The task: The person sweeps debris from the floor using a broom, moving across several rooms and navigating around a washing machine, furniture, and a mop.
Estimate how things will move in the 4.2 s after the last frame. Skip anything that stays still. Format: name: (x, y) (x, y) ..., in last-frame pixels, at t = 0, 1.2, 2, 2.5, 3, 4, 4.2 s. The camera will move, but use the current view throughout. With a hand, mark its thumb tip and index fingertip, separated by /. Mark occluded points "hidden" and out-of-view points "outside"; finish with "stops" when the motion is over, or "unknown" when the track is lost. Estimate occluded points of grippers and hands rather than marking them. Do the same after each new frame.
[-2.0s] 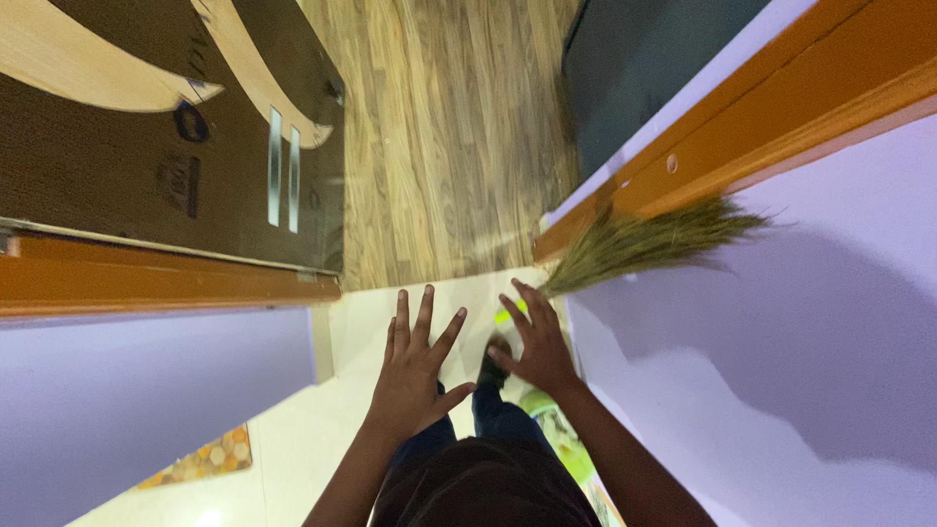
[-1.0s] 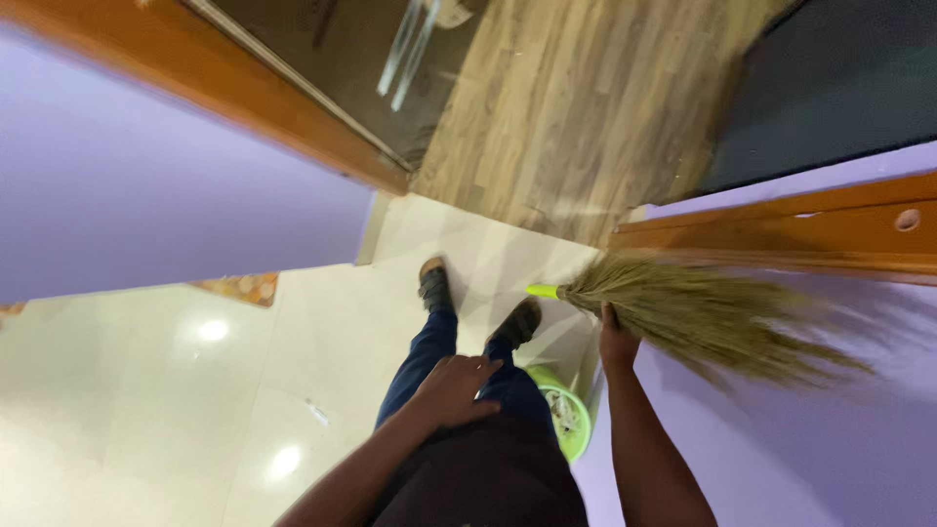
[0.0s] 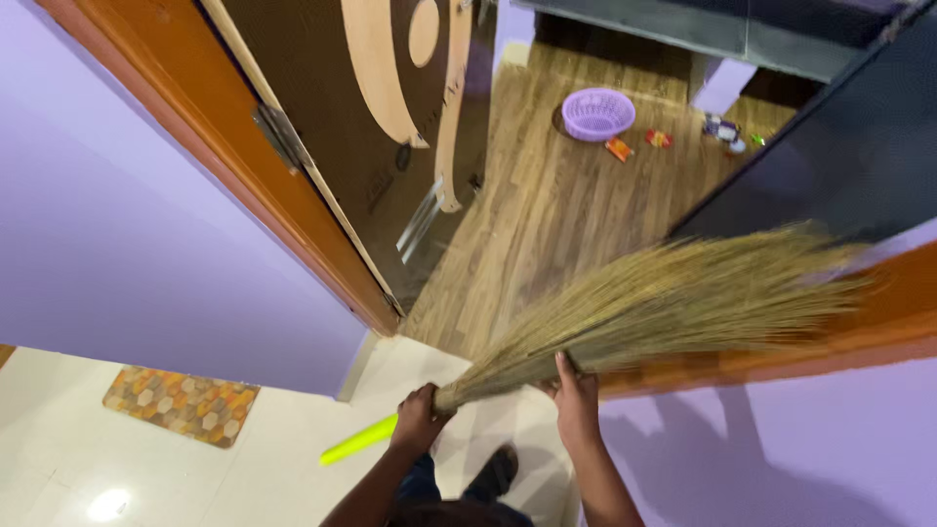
grass broom with neon green handle: (564, 344) (397, 467) outside outside outside (425, 492) (401, 483)
left hand: (453, 413)/(440, 395) (412, 513)/(422, 471) outside outside outside outside outside
right hand: (560, 351)/(548, 357) outside outside outside outside outside outside/(452, 509)

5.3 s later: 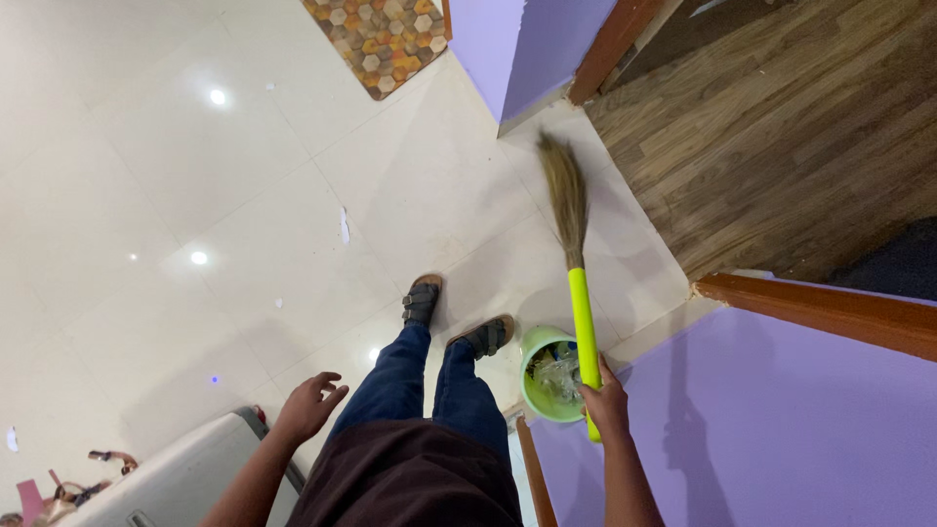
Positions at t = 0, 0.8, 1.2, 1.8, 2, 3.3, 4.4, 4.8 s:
grass broom with neon green handle: (577, 272) (542, 296) (483, 319) (424, 350) (461, 362) (384, 364) (614, 322) (600, 226)
left hand: (345, 386)/(336, 378) (338, 416)/(330, 407) (317, 402)/(313, 390) (215, 426)/(214, 419) (221, 413)/(222, 404) (220, 427)/(222, 416) (300, 394)/(293, 386) (317, 425)/(312, 415)
right hand: (579, 394)/(595, 357) (553, 412)/(569, 369) (476, 408)/(501, 375) (403, 475)/(438, 440) (412, 459)/(452, 436) (355, 465)/(382, 437) (561, 361)/(574, 359) (594, 325)/(620, 291)

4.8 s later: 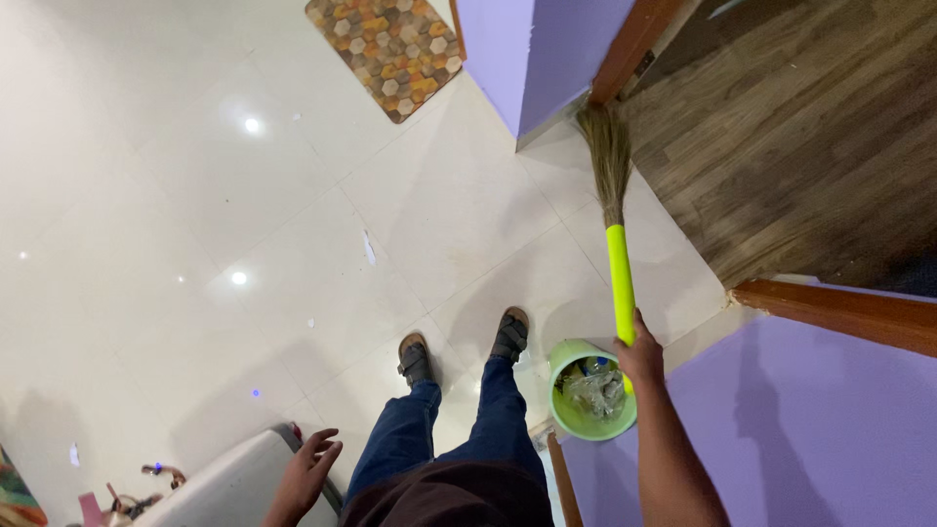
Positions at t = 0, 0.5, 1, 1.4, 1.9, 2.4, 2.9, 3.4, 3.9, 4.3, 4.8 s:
grass broom with neon green handle: (615, 231) (533, 262) (392, 263) (420, 250) (302, 287) (336, 336) (218, 321) (303, 352) (322, 286) (367, 273) (325, 204)
left hand: (338, 441)/(334, 430) (352, 481)/(349, 474) (345, 492)/(345, 484) (328, 508)/(333, 501) (306, 526)/(315, 523) (303, 502)/(313, 497) (302, 496)/(314, 495) (377, 427)/(388, 425) (517, 386)/(531, 384) (570, 329)/(582, 326) (543, 318)/(552, 319)
right hand: (612, 333)/(638, 298) (552, 353)/(562, 316) (453, 335)/(456, 300) (446, 332)/(453, 310) (368, 353)/(370, 315) (392, 392)/(390, 354) (311, 361)/(302, 323) (349, 256)/(325, 270) (363, 223)/(346, 221) (417, 163)/(381, 181) (361, 123)/(333, 131)

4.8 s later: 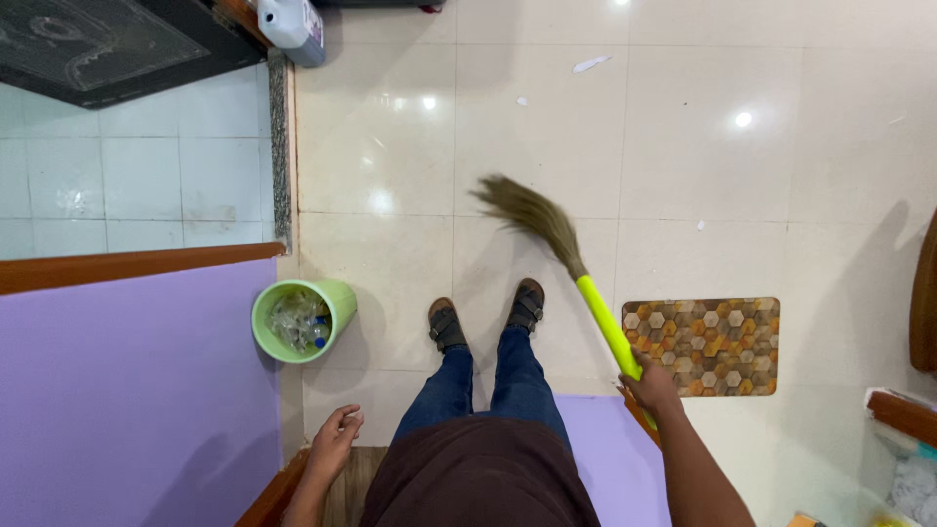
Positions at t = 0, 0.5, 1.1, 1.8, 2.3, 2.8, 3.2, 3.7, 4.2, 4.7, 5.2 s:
grass broom with neon green handle: (584, 281) (580, 296) (547, 203) (436, 134) (377, 122) (425, 87) (477, 101) (523, 140) (580, 146) (558, 277) (644, 179)
left hand: (362, 411)/(359, 405) (405, 417)/(397, 413) (421, 413)/(413, 413) (314, 269)/(314, 265) (309, 248)/(309, 250) (295, 241)/(297, 242) (293, 233)/(293, 231) (311, 247)/(310, 246) (332, 254)/(329, 252) (373, 273)/(370, 268) (424, 236)/(417, 226)
right hand: (616, 374)/(631, 340) (619, 414)/(632, 376) (599, 309)/(608, 266) (462, 213)/(480, 197) (427, 203)/(437, 174) (432, 185)/(451, 174) (473, 181)/(490, 174) (509, 247)/(533, 233) (549, 230)/(578, 220) (546, 377)/(571, 360) (581, 265)/(607, 263)

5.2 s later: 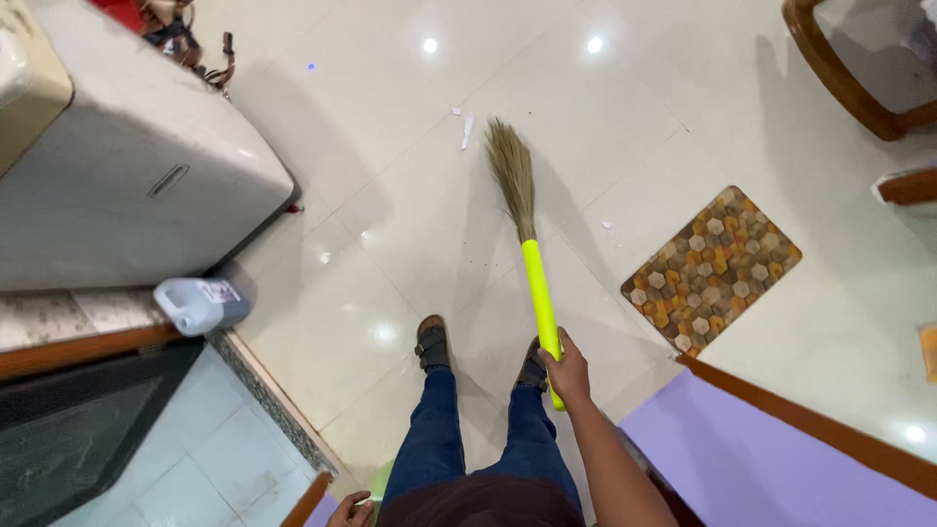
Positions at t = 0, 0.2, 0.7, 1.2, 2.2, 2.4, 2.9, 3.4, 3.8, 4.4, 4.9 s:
grass broom with neon green handle: (530, 247) (556, 288) (534, 418) (535, 280) (598, 206) (624, 242) (599, 264) (682, 228) (618, 233) (590, 150) (565, 154)
left hand: (395, 469)/(386, 455) (358, 438)/(349, 436) (335, 389)/(336, 382) (319, 391)/(312, 387) (439, 342)/(421, 334) (404, 352)/(396, 348) (422, 355)/(413, 352) (405, 357)/(394, 356) (411, 376)/(400, 377) (378, 324)/(373, 331) (343, 220)/(344, 223)
right hand: (540, 352)/(560, 329) (548, 424)/(573, 395) (503, 526)/(532, 501) (497, 375)/(525, 355) (586, 297)/(599, 280) (615, 362)/(637, 336) (605, 355)/(620, 331) (643, 336)/(672, 321) (602, 310)/(616, 297) (596, 268)/(618, 247) (541, 221)/(564, 217)

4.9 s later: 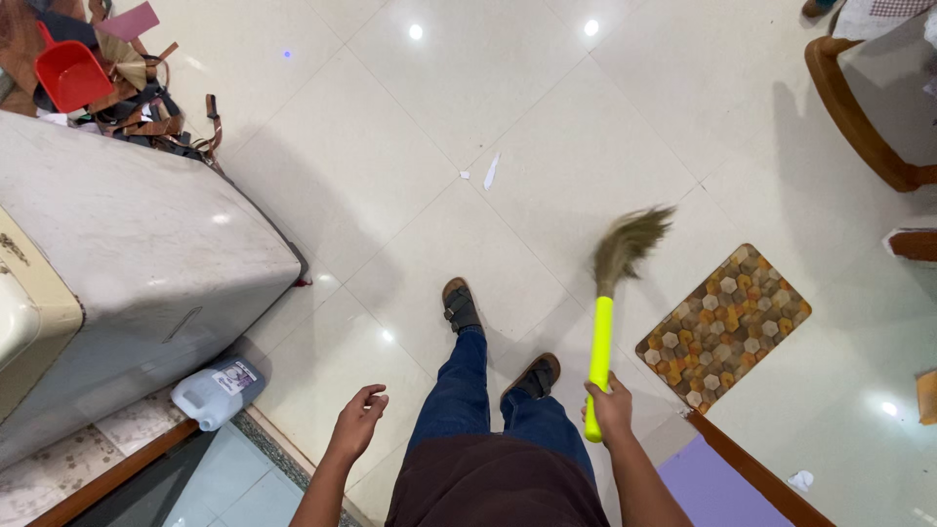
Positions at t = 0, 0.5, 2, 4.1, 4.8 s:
grass broom with neon green handle: (605, 300) (520, 213) (499, 249) (443, 267) (370, 120)
left hand: (386, 399)/(384, 390) (367, 401)/(364, 397) (417, 397)/(415, 399) (516, 472)/(513, 471) (433, 390)/(434, 394)
right hand: (585, 383)/(605, 367) (541, 332)/(562, 304) (638, 284)/(612, 245) (548, 291)/(525, 253) (460, 170)/(456, 157)

